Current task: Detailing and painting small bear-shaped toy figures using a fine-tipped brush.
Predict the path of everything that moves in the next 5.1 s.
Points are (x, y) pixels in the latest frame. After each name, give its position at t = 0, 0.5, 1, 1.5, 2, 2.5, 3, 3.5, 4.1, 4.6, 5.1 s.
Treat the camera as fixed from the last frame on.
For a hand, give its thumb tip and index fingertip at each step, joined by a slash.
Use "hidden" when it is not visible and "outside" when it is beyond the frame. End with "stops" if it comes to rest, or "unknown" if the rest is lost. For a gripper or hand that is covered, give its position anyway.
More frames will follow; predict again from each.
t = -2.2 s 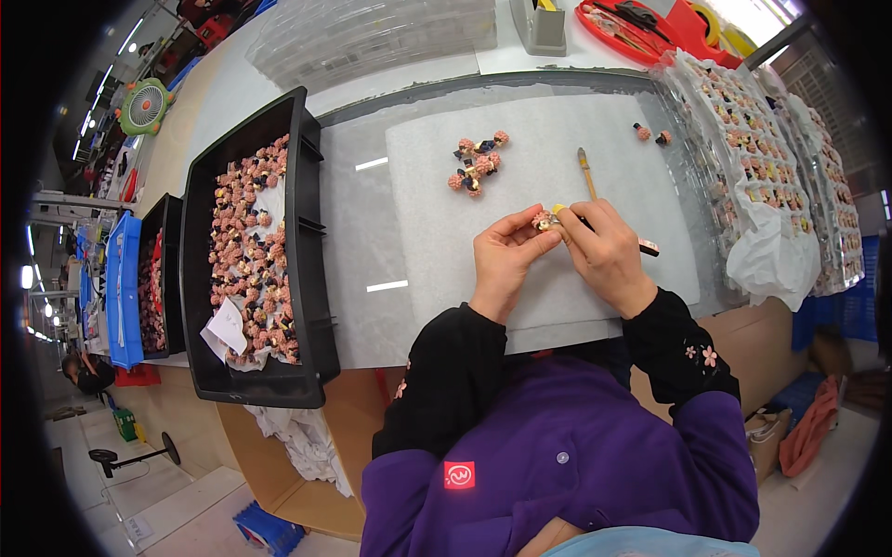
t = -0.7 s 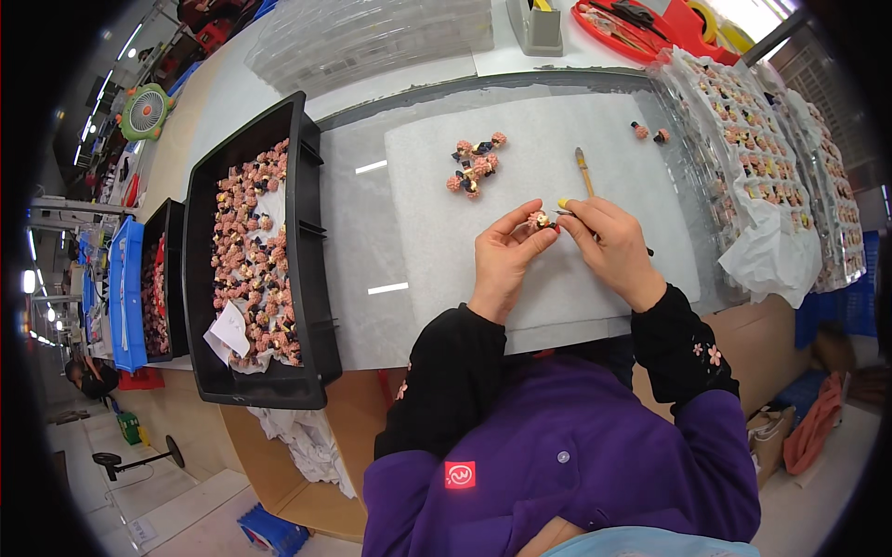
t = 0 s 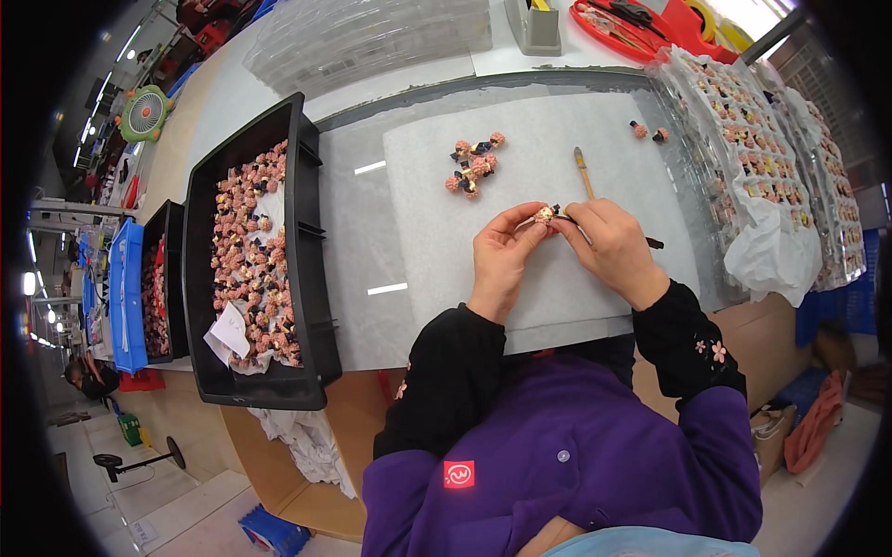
small pink and black toy figure: (545, 214) (546, 215) (545, 215) (546, 216) (547, 216) (546, 216) (546, 219) (545, 220) (550, 228) stops
black fine-tipped detailing tool: (654, 242) (655, 235) (652, 237) (649, 241) (580, 228) (580, 228) (660, 219) (659, 215) (658, 213) (656, 191) (657, 195)

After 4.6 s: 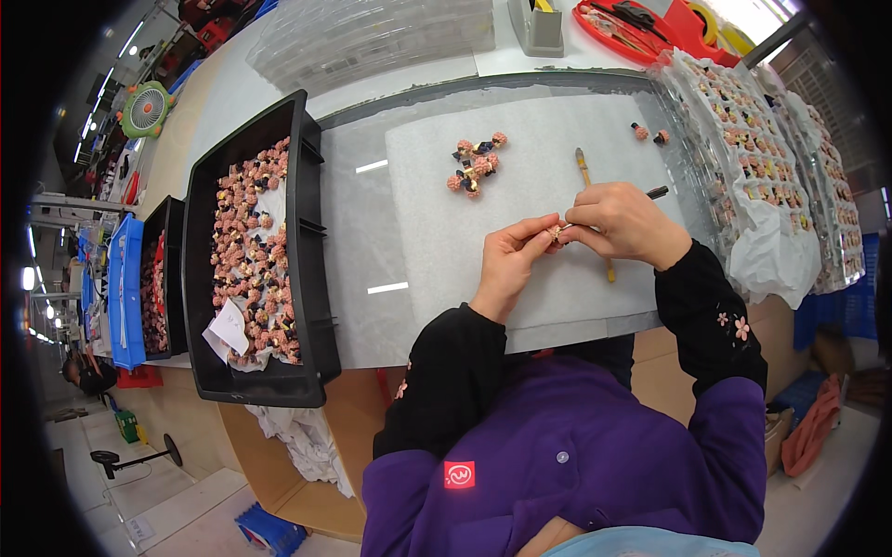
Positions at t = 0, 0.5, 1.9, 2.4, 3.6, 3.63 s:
black fine-tipped detailing tool: (656, 192) (658, 196) (661, 211) stops

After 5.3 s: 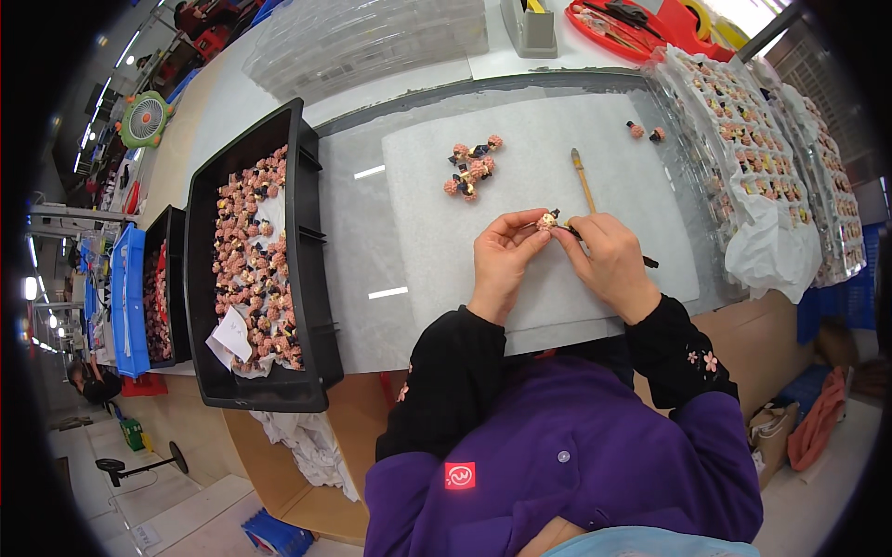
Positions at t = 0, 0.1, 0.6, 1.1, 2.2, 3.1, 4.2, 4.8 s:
black fine-tipped detailing tool: (649, 262) (651, 259) (655, 257) (657, 256) (659, 251) (659, 251) (661, 244) (582, 222)
right hand: (561, 235)/(574, 229) (562, 235)/(575, 229) (564, 236)/(575, 229) (563, 237)/(573, 231) (562, 234)/(574, 232) (562, 233)/(574, 231) (561, 235)/(575, 235) (561, 224)/(563, 213)

